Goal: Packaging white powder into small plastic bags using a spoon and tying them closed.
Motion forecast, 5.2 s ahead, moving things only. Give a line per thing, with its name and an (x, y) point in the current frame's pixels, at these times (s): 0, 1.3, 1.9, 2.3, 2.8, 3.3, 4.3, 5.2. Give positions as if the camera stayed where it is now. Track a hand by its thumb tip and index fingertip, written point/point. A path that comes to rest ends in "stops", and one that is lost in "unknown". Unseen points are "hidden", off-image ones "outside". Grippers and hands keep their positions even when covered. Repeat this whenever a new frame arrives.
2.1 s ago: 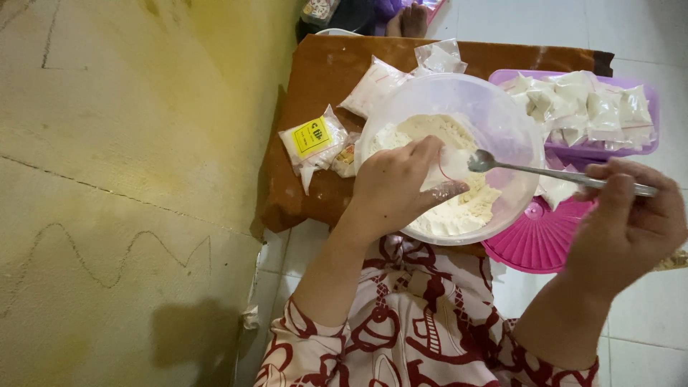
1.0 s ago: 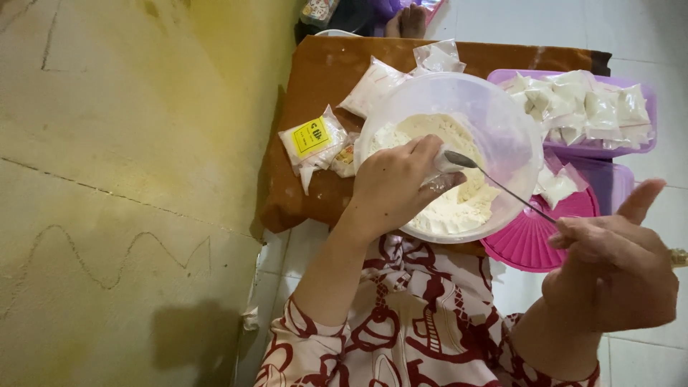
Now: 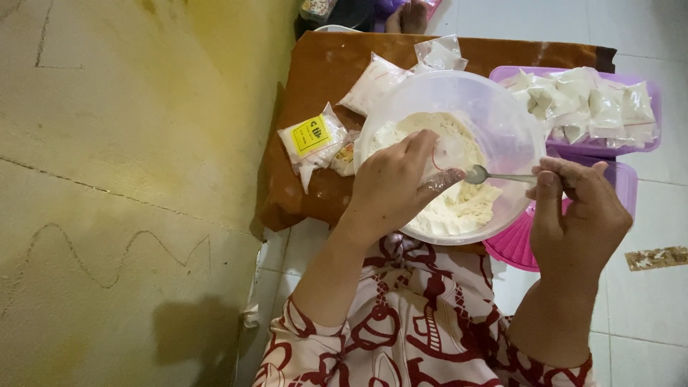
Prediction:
long metal spoon: (513, 177) (564, 176) (507, 196) (540, 178) (506, 171) (502, 175) (569, 175) (573, 178)
small clear zip bag with red seal: (443, 157) (449, 171) (445, 170) (440, 154) (444, 155) (444, 158) (445, 166) (440, 156)
left hand: (459, 172)/(431, 141) (461, 190)/(430, 165) (465, 180)/(427, 165) (446, 164)/(436, 137) (460, 173)/(432, 140) (463, 176)/(432, 141) (462, 186)/(430, 158) (430, 167)/(437, 139)
right hand: (544, 171)/(546, 166) (667, 187)/(662, 179) (561, 230)/(565, 244) (610, 189)/(610, 186) (533, 168)/(535, 161) (534, 170)/(535, 163) (681, 185)/(663, 191) (669, 220)/(664, 211)

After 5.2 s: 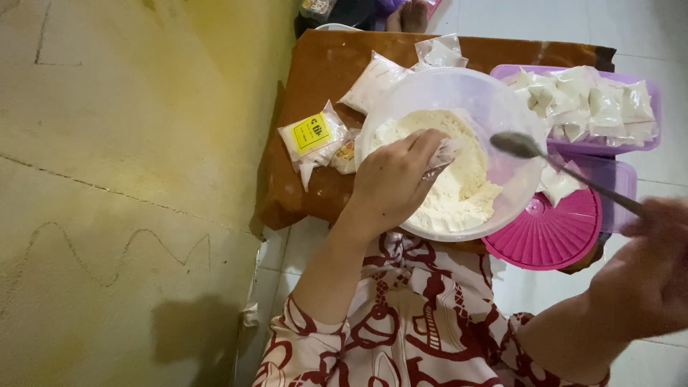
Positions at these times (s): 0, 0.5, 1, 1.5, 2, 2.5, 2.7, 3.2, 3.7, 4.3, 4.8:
long metal spoon: (575, 176) (524, 173) (511, 179) (521, 182) (570, 175) (514, 190) (516, 192) (537, 177) (510, 173) (522, 175) (569, 171)
small clear zip bag with red seal: (442, 155) (443, 159) (443, 158) (443, 160) (451, 165) (447, 171) (447, 168) (441, 153) (442, 154) (444, 155) (449, 164)
left hand: (432, 166)/(438, 137) (461, 177)/(435, 140) (461, 177)/(434, 143) (463, 177)/(434, 147) (462, 183)/(436, 159) (459, 187)/(432, 164) (464, 184)/(436, 159) (435, 168)/(440, 133) (461, 174)/(435, 137) (463, 176)/(433, 140) (464, 181)/(432, 156)
right hand: (672, 218)/(667, 210) (567, 166)/(566, 158) (553, 165)/(549, 162) (568, 165)/(564, 160) (658, 163)/(649, 165) (605, 194)/(592, 202) (581, 224)/(612, 225) (611, 181)/(610, 178) (550, 165)/(550, 156) (565, 161)/(563, 158) (659, 167)/(652, 165)

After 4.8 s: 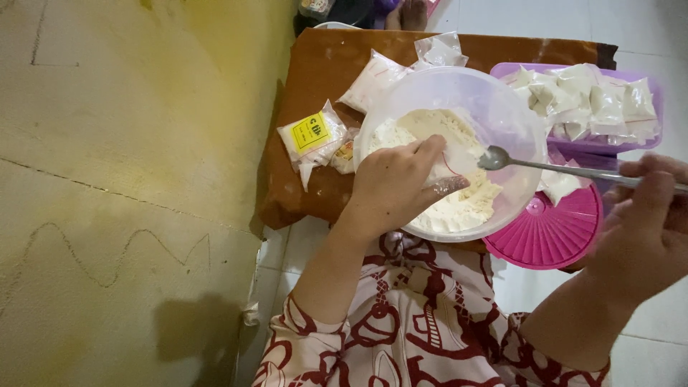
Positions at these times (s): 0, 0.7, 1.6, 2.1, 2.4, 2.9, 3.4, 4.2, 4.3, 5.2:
long metal spoon: (570, 171) (514, 187) (514, 171) (507, 175) (507, 177) (533, 175) (581, 173) (512, 196) (534, 194) (510, 169)
small clear zip bag with red seal: (449, 164) (446, 168) (442, 155) (442, 151) (442, 150) (444, 158) (448, 165) (442, 162) (443, 155) (440, 154)
left hand: (464, 182)/(432, 157) (466, 183)/(432, 159) (462, 177)/(431, 135) (457, 166)/(431, 144) (455, 167)/(432, 135) (465, 182)/(435, 144) (462, 184)/(433, 156) (462, 174)/(434, 145) (458, 168)/(438, 142) (461, 173)/(431, 140)
right hand: (660, 166)/(653, 165) (601, 203)/(602, 207) (555, 169)/(559, 160) (538, 169)/(540, 161) (540, 166)/(542, 160) (573, 163)/(576, 158) outside/(677, 194) (588, 240)/(584, 259) (622, 246)/(613, 256) (540, 167)/(542, 159)

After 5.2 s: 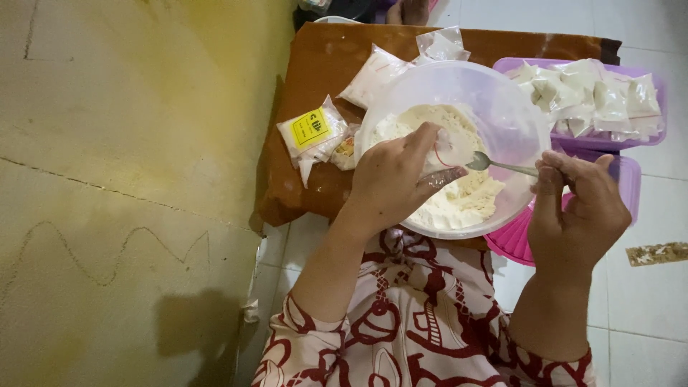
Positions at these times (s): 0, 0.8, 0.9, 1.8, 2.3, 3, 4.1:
long metal spoon: (514, 168) (504, 174) (510, 175) (575, 173) (514, 193) (525, 178) (529, 179)
left hand: (464, 171)/(434, 137) (465, 173)/(433, 141) (465, 176)/(434, 140) (461, 179)/(431, 153) (467, 176)/(433, 149) (457, 166)/(438, 134) (463, 178)/(436, 139)
right hand: (544, 166)/(547, 157) (542, 170)/(543, 161) (547, 172)/(548, 161) outside/(671, 194) (581, 227)/(602, 239) (570, 176)/(572, 173) (574, 164)/(572, 158)

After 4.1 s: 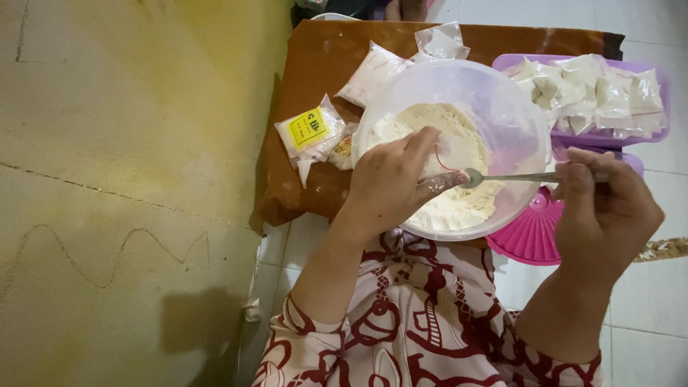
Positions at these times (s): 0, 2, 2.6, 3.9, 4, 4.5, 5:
long metal spoon: (529, 177) (575, 175) (508, 170) (575, 174) (573, 174) (510, 197) (576, 173)
left hand: (462, 178)/(434, 138) (445, 160)/(437, 130) (458, 174)/(428, 138) (462, 181)/(433, 157) (462, 181)/(433, 158) (466, 176)/(435, 141) (438, 170)/(438, 131)
right hand: (575, 162)/(573, 157) (660, 203)/(645, 206) (542, 163)/(543, 155) (687, 182)/(662, 189) (687, 184)/(662, 193) (580, 239)/(573, 265) (673, 220)/(664, 222)

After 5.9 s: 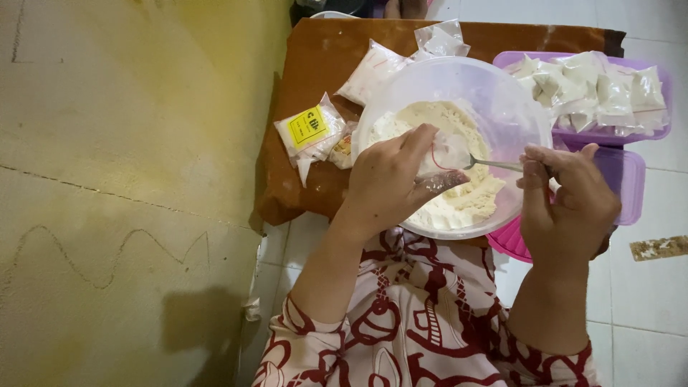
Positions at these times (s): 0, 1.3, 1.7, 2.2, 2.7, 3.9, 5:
long metal spoon: (501, 164) (581, 163) (569, 178) (508, 193) (573, 171) (507, 174) (565, 173)
small clear zip bag with red seal: (443, 154) (452, 165) (450, 165) (445, 166) (441, 147) (439, 155) (445, 161)
left hand: (464, 180)/(433, 133) (464, 183)/(438, 153) (464, 184)/(435, 157) (468, 177)/(436, 148) (455, 162)/(447, 130) (462, 180)/(430, 138) (465, 180)/(431, 146)
right hand: (529, 161)/(531, 154) outside/(686, 170) (687, 188)/(671, 196) (602, 219)/(582, 245) (673, 207)/(666, 211) (542, 163)/(545, 154) outside/(673, 207)

